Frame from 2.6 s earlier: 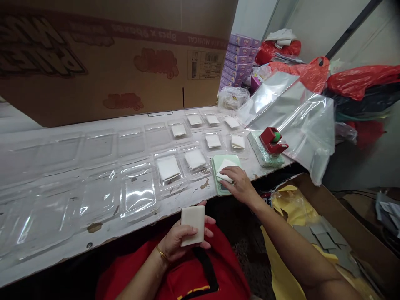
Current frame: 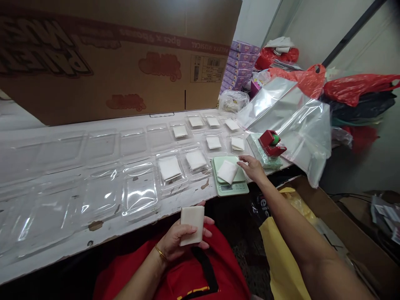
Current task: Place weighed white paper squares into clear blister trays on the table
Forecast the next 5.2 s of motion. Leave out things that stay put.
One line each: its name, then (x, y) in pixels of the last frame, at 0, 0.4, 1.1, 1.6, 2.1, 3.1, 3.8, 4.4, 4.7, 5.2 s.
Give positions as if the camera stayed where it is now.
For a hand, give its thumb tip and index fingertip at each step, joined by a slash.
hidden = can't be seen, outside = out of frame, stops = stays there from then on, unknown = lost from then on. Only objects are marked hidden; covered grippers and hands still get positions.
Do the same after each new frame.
small batch of white paper squares: (227, 172) (227, 172) (228, 173) (148, 198) (140, 193) stops
thin stack of white paper squares: (192, 225) (189, 225) (183, 230) (160, 245) (134, 249) (158, 237) (225, 170) stops
grey cardboard square: hidden hidden hidden hidden hidden hidden (177, 229) (181, 226) (186, 236) (214, 233)
left hand: (196, 229)/(201, 204) (194, 230)/(199, 204) (187, 237)/(195, 208) (162, 252)/(174, 218) (141, 262)/(155, 234) (170, 242)/(172, 207) (182, 233)/(187, 206) (192, 235)/(197, 226) (192, 236)/(199, 234) (208, 249)/(213, 240)
right hand: (239, 162)/(238, 157) (230, 169)/(232, 159) (230, 172)/(231, 166) (149, 193)/(151, 190) (140, 216)/(131, 209) (171, 239)/(162, 244) (229, 165)/(228, 161) (187, 222)/(182, 213) (192, 222)/(189, 222) (225, 227)/(220, 228)

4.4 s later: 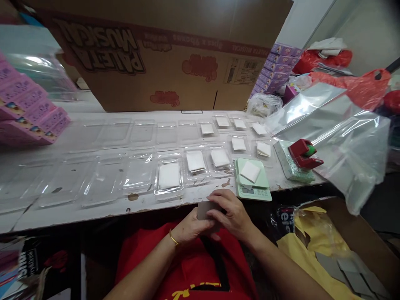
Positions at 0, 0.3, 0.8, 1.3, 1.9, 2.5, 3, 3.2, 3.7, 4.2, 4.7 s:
thin stack of white paper squares: (251, 172) (251, 172) (251, 172) (251, 172) (250, 170) (250, 172) (259, 164) (251, 169) (141, 178) (140, 168) (140, 168)
grey cardboard square: (207, 212) (209, 221) (234, 227) hidden hidden hidden hidden hidden hidden hidden hidden
left hand: (217, 222)/(221, 216) (215, 224)/(221, 223) (228, 240)/(233, 234) (226, 235)/(230, 226) (225, 227)/(227, 220) (228, 225)/(230, 217) (221, 227)/(224, 218) (218, 226)/(222, 218) (194, 232)/(199, 220) (178, 231)/(185, 218) (219, 226)/(221, 221)
right hand: (213, 209)/(209, 200) (216, 211)/(214, 210) (247, 225)/(241, 225) unknown

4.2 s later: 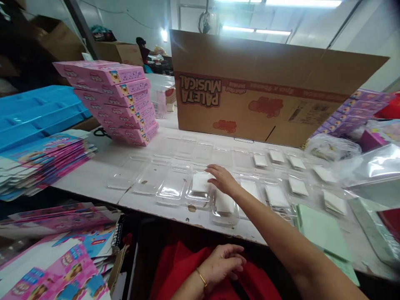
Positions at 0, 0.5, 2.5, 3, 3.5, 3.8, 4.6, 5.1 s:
thick stack of white paper squares: hidden hidden hidden hidden hidden hidden outside (313, 269)
grey cardboard square: hidden hidden hidden hidden hidden hidden outside (313, 265)
left hand: (243, 262)/(245, 250) (291, 282)/(285, 274) (319, 294)/(300, 283) (314, 293)/(301, 286) (312, 292)/(297, 283) (309, 294)/(293, 283) outside/(364, 296) (308, 260)/(301, 243)
right hand: (212, 181)/(207, 173) outside unknown

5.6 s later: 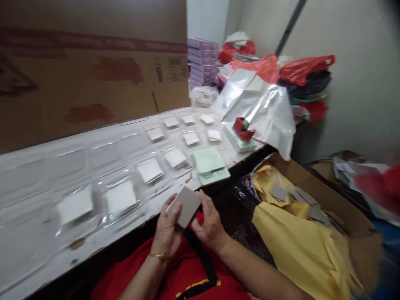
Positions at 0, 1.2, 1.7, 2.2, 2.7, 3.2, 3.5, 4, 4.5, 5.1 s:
thick stack of white paper squares: (184, 208) (183, 221) (194, 245) (183, 226) (161, 249) (156, 241) (158, 235) (167, 227) (165, 228) (163, 226)
grey cardboard square: (186, 206) (182, 221) (197, 245) (186, 225) (165, 247) (163, 240) (166, 231) (196, 201) hidden hidden
left hand: (178, 205)/(175, 195) (175, 221)/(180, 210) (189, 250)/(194, 233) (179, 228)/(179, 215) (148, 239)/(179, 228) (154, 242)/(168, 216) (156, 236)/(174, 216) (154, 232)/(175, 199) (153, 231)/(175, 200) (151, 231)/(170, 199)
right hand: (197, 217)/(201, 193) (204, 209)/(194, 207) (217, 219)/(208, 221) unknown

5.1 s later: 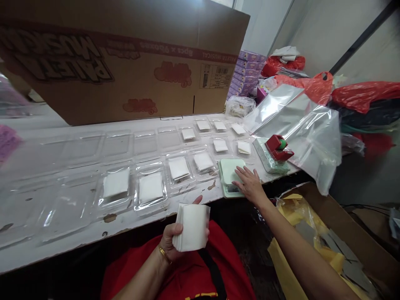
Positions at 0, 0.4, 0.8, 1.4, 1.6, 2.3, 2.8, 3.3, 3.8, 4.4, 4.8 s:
thick stack of white paper squares: (192, 227) (194, 225) (193, 225) (192, 227) (192, 232) (189, 237) (189, 234) (190, 231) (189, 231) (195, 225) (194, 226)
small batch of white paper squares: hidden hidden hidden hidden hidden hidden hidden hidden hidden (236, 181) (235, 172)
left hand: (183, 229)/(199, 201) (186, 226)/(202, 203) (185, 226)/(201, 201) (186, 231)/(203, 213) (185, 236)/(201, 219) (183, 245)/(196, 200) (183, 241)/(197, 201) (184, 238)/(196, 199) (184, 235)/(197, 201) (189, 225)/(204, 201) (188, 227)/(201, 201)
right hand: (233, 183)/(233, 173) (227, 182)/(226, 182) (243, 167)/(240, 164) (199, 220)/(193, 205) (197, 224)/(193, 214) (199, 225)/(196, 221) (200, 224)/(199, 221) (198, 220)/(196, 216) (202, 217)/(201, 220) (236, 172)/(242, 171) (241, 166)/(241, 158)

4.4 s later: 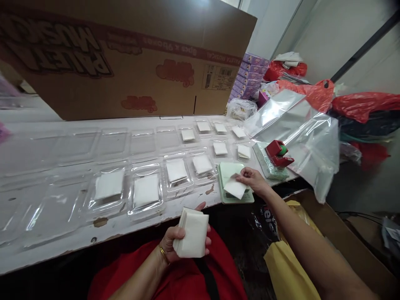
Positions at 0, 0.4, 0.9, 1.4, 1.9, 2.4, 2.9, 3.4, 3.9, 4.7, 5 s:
thick stack of white paper squares: (192, 233) (190, 234) (198, 238) (203, 238) (198, 238) (200, 233) (195, 232) (197, 233) (197, 233) (195, 238) (195, 236)
small batch of white paper squares: (236, 187) (234, 177) stops
white paper square: hidden hidden hidden hidden hidden (208, 234) (235, 177) stops
left hand: (186, 234)/(202, 207) (185, 237)/(198, 207) (194, 239)/(205, 210) (198, 244)/(212, 216) (194, 246)/(205, 208) (193, 236)/(205, 207) (192, 234)/(202, 208) (194, 235)/(206, 211) (195, 236)/(204, 207) (193, 243)/(206, 210) (192, 240)/(202, 205)
right hand: (236, 178)/(241, 177) (241, 171)/(241, 163) (264, 175)/(261, 171) (211, 231)/(206, 219) (207, 229)/(206, 226) (217, 224)/(216, 223) (236, 170)/(236, 166) (254, 176)/(251, 174) (237, 179)/(234, 177) (206, 225)/(204, 226) (208, 229)/(207, 230)

